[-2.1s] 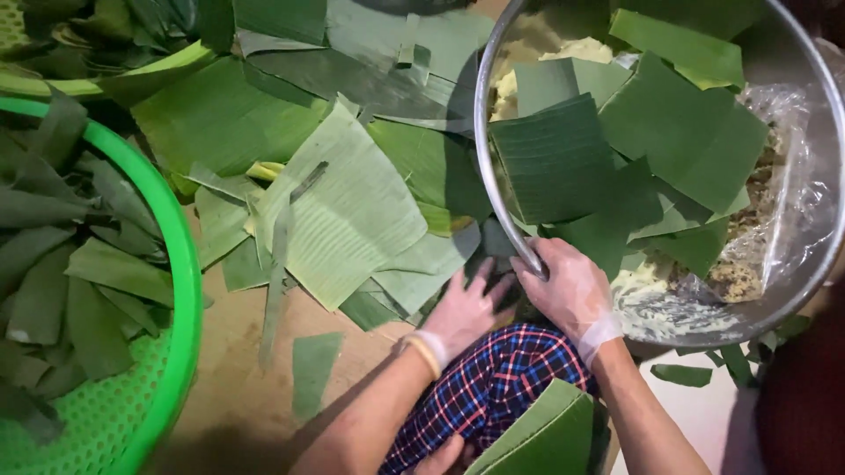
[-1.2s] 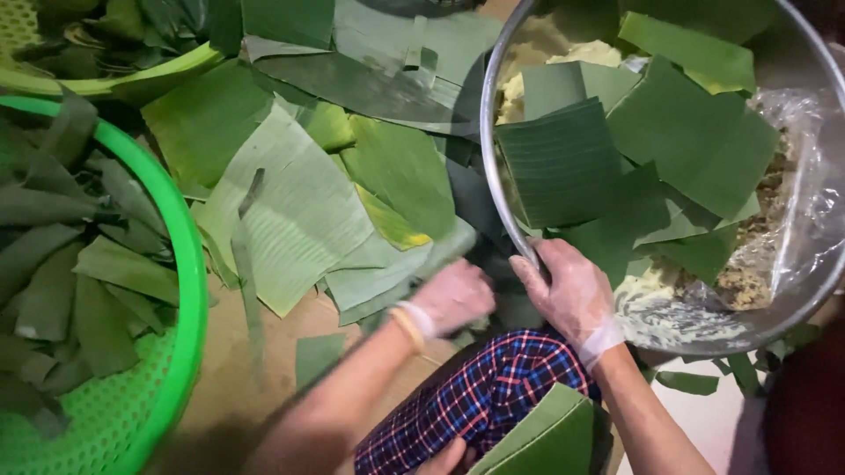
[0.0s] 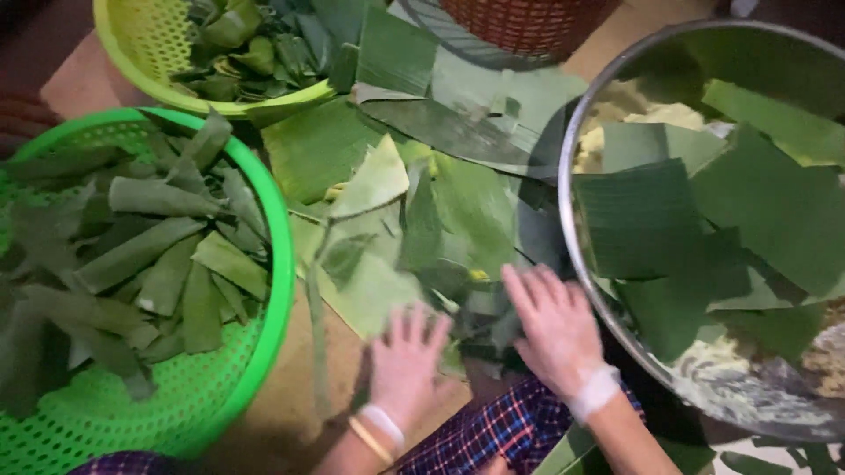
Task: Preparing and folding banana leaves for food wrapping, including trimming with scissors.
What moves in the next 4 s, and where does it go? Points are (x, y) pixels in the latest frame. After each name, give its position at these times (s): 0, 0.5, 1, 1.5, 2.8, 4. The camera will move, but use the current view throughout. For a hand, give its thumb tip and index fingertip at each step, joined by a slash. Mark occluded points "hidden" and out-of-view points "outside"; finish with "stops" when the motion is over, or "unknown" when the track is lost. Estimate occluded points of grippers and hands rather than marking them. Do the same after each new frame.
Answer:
pale ribbed banana leaf piece: (370, 264) (385, 226) (461, 241) (474, 289) (504, 215) (504, 215)
yellow-edged banana leaf wrapper: (469, 218) (469, 218) (469, 218) (469, 218) (401, 327) (376, 295)
left hand: (448, 368)/(435, 305) (366, 287)/(345, 247) (346, 330)/(339, 308) (349, 389)/(351, 364) (400, 280)/(376, 224) (361, 258)/(335, 260)
right hand: (515, 334)/(517, 273) (647, 345)/(647, 329) (477, 337)/(504, 261) (533, 315)/(536, 304) (460, 302)/(442, 288) (435, 273)/(447, 273)

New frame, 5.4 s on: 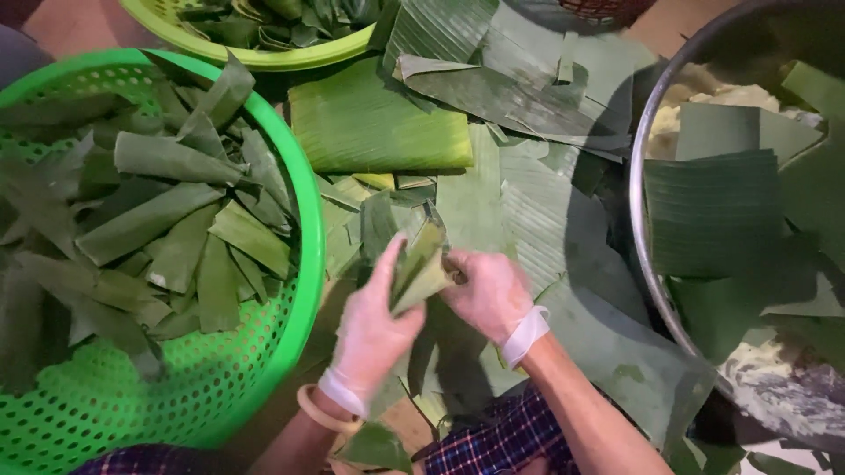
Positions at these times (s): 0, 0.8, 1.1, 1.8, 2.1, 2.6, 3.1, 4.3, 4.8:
yellow-edged banana leaf wrapper: (420, 270) (449, 274) (533, 285) (448, 260) (420, 237) (425, 246) (425, 246) (432, 235) (418, 254)
small leaf-wrapped roll: (218, 288) (218, 288) (218, 288) (218, 288) (218, 288) (218, 288) (214, 251) (419, 279) hidden
left hand: (421, 306)/(388, 231) (367, 226)/(366, 212) (300, 291)/(334, 277) (366, 329)/(354, 283) (376, 322)/(389, 273) (234, 301)/(243, 279) (218, 282)/(195, 235) (386, 275)/(383, 265) (399, 286)/(387, 261)
right hand: (439, 285)/(449, 280) (538, 246)/(539, 234) (748, 215)/(749, 209) (459, 161)/(458, 150) (399, 170)/(411, 104) unknown

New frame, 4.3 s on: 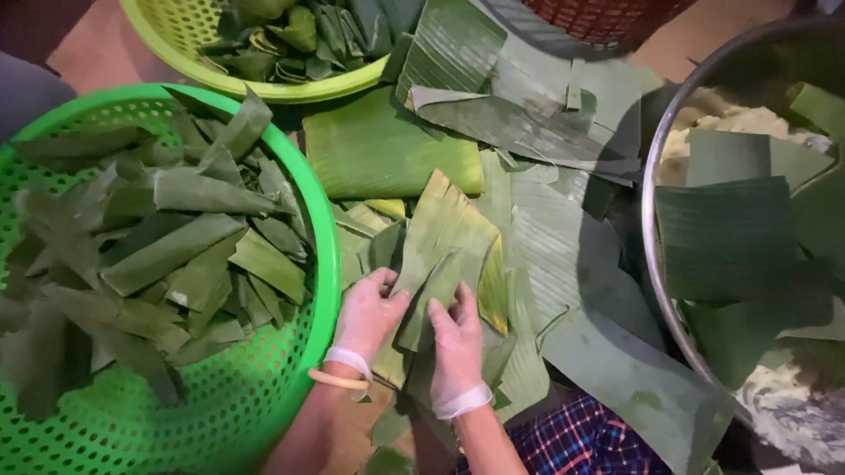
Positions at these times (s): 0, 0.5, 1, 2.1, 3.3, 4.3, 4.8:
yellow-edged banana leaf wrapper: (449, 257) (435, 277) (391, 311) (395, 284) (357, 338) (357, 362) (418, 327)
left hand: (403, 296)/(399, 286) (417, 308)/(404, 283) (394, 339)/(411, 308) (417, 323)/(406, 297) (395, 352)/(390, 290) (404, 363)/(419, 351) (258, 331)/(285, 289)
right hand: (436, 307)/(451, 279) (436, 318)/(439, 295) (423, 337)/(477, 272) (414, 351)/(418, 324) (406, 408)/(395, 360) (461, 414)/(454, 391) (480, 387)/(475, 335)

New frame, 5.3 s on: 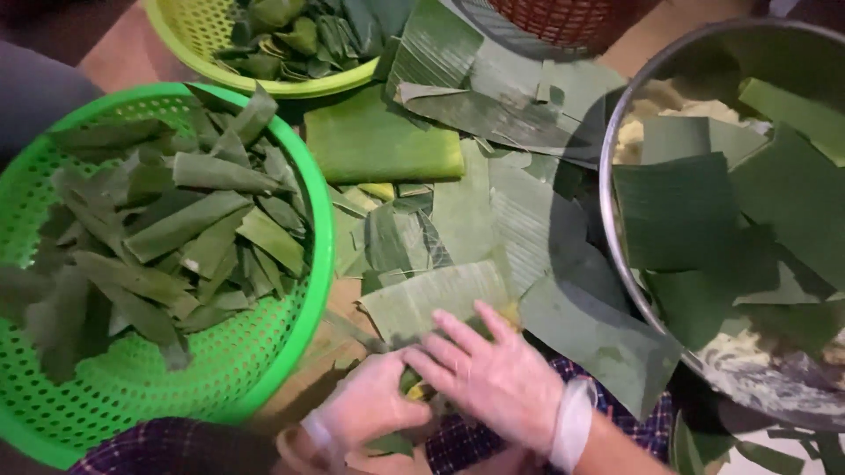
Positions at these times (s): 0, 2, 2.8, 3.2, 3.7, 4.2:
yellow-edged banana leaf wrapper: (417, 385) (526, 378) (536, 433) (481, 392) (460, 348) (403, 323)
left hand: (421, 410)/(426, 384) (501, 332)/(505, 334) (512, 370)/(511, 367) (442, 342)/(477, 343) (427, 313)/(439, 299) (391, 308)/(393, 277)
right hand: (451, 382)/(409, 345) (492, 417)/(485, 413) unknown

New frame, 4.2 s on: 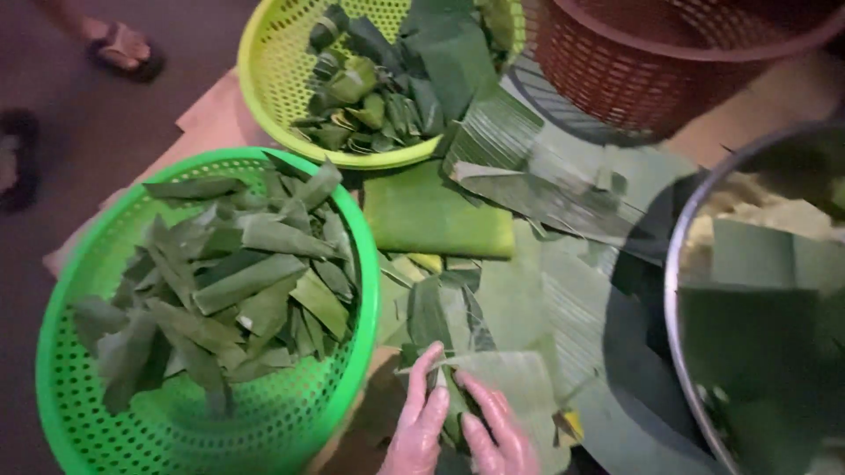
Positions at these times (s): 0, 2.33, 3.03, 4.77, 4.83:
folded bright green banana leaf: (436, 214) (459, 187) (501, 349) (488, 403) (488, 403)
left hand: (438, 388)/(441, 349) (457, 239)/(465, 206) (449, 407)/(422, 341) (441, 373)/(410, 322) (450, 373)/(421, 323)
right hand: (463, 427)/(461, 380) (466, 459)/(447, 453) (532, 376)/(571, 344) unknown

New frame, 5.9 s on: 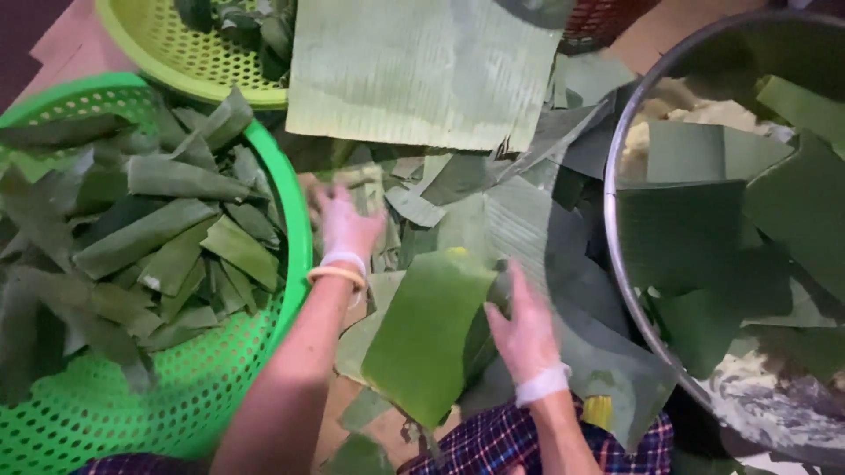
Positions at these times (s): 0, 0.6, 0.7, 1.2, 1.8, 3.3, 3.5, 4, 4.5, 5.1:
folded bright green banana leaf: (429, 332) (463, 304) (446, 301) (433, 281) (461, 293) (513, 217) (487, 233) (475, 247) (453, 258) (453, 258)
small leaf-wrapped roll: (106, 340) (106, 340) (106, 340) (106, 340) (106, 340) (106, 340) (106, 340) (106, 340) (100, 330) (495, 247)
left hand: (386, 213)/(347, 175) (399, 361)/(417, 323) (393, 371)/(416, 331) (314, 365)/(308, 313) (348, 352)/(352, 326) (473, 303)/(409, 238) (439, 305)/(409, 244) (362, 317)/(361, 273) (100, 325)/(68, 315) (425, 289)/(398, 272)
right hand: (484, 309)/(510, 264) (412, 388)/(437, 312) (413, 376)/(441, 304) (539, 287)/(547, 264) (435, 326)/(439, 324) (518, 241)/(530, 244) (486, 257)/(494, 265) (485, 276)/(512, 257) (465, 306)/(480, 261) (479, 313)/(498, 272)

